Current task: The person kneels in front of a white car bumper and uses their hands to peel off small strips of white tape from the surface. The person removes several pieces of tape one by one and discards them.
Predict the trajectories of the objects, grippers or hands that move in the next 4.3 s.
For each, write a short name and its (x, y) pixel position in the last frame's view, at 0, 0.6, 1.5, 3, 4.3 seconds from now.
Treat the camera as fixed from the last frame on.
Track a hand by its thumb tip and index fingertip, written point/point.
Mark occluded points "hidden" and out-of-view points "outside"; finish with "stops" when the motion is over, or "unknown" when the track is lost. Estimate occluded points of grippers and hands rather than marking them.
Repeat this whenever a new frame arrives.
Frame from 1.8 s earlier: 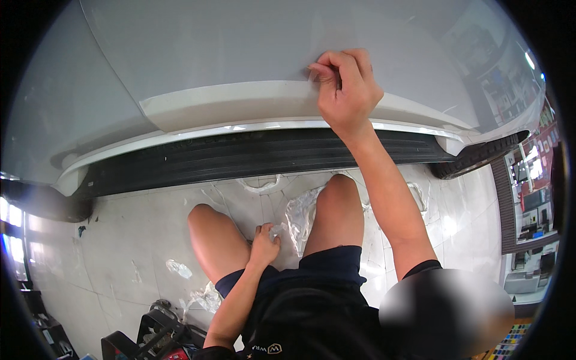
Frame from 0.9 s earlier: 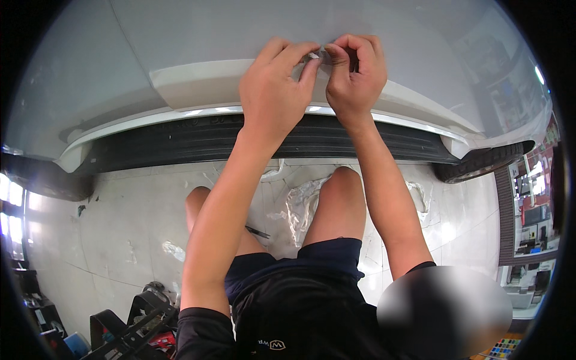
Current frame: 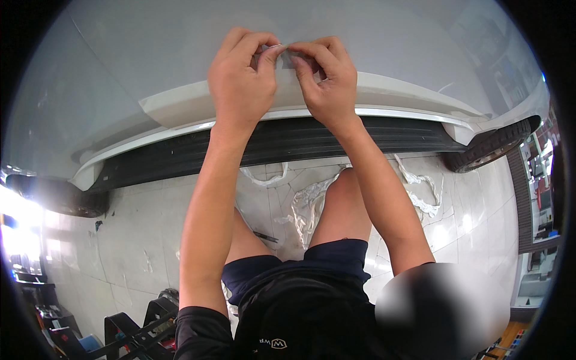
small scrap of white film: (283, 49) (289, 45) (290, 64) (289, 187) (246, 181)
wide strip of white wrap film: (198, 103) (198, 103) (198, 103) (198, 103) (161, 112)
left hand: (276, 46)/(275, 42) (281, 44)/(283, 38) (281, 74)/(278, 65) (246, 172)/(241, 165) (155, 105)/(147, 106)
right hand: (294, 60)/(292, 50) (286, 59)/(288, 51) (300, 59)/(297, 54) (291, 188)/(291, 185) (252, 180)/(250, 177)

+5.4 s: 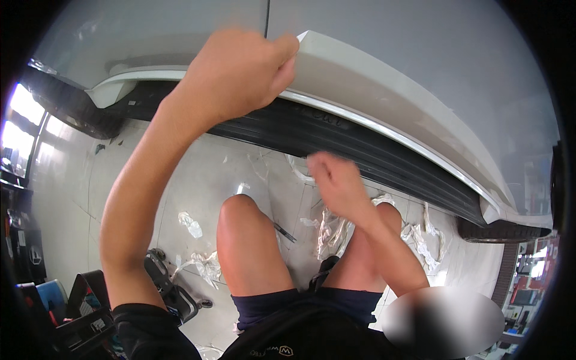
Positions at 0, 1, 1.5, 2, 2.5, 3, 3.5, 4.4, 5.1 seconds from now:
wide strip of white wrap film: (328, 63) (296, 47) (301, 57) (309, 73) (324, 67) (321, 64) (337, 80) (321, 89) (322, 101)
left hand: (286, 61)/(271, 59) (278, 33)/(299, 65) (284, 45)/(300, 67) (296, 84)/(313, 105) (306, 85)/(324, 109) (311, 97)/(322, 121) (323, 136)/(333, 154) (262, 84)/(308, 87) (290, 86)/(317, 105)
right hand: (312, 162)/(310, 165) (289, 46)/(297, 86) (297, 71)/(300, 102) (309, 110)/(313, 141) (338, 120)/(336, 134) (313, 69)/(320, 95) (325, 109)/(327, 128) (321, 113)/(317, 122) (333, 129)/(332, 134)

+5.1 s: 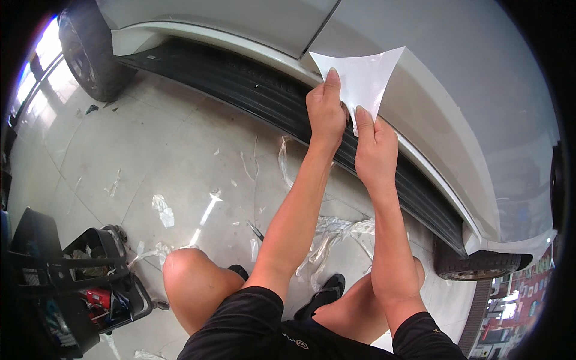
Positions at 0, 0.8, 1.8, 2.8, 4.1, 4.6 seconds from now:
left hand: (328, 67)/(345, 91) (332, 91)/(345, 119) (316, 59)/(336, 73) (326, 87)/(344, 94) (323, 87)/(333, 95) (331, 101)/(340, 116)
right hand: (361, 108)/(353, 120) (374, 81)/(355, 105) (347, 72)/(343, 77) (354, 85)/(350, 91) (357, 88)/(353, 98) (362, 91)/(361, 103)

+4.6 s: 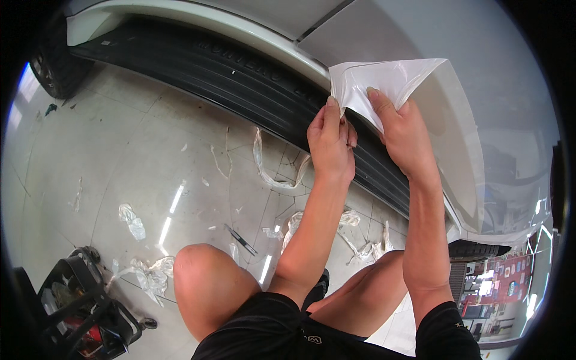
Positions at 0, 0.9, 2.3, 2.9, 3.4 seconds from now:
wide strip of white wrap film: (378, 84) (375, 82) (309, 65) (327, 55) (328, 58)
left hand: (330, 97)/(341, 117) (341, 124)/(350, 144) (319, 93)/(302, 77) (369, 53)/(325, 65) (357, 50)/(312, 55)
right hand: (374, 92)/(366, 103) (379, 106)/(365, 107) (309, 57)/(316, 66) (313, 57)/(313, 55) (324, 70)/(318, 58)

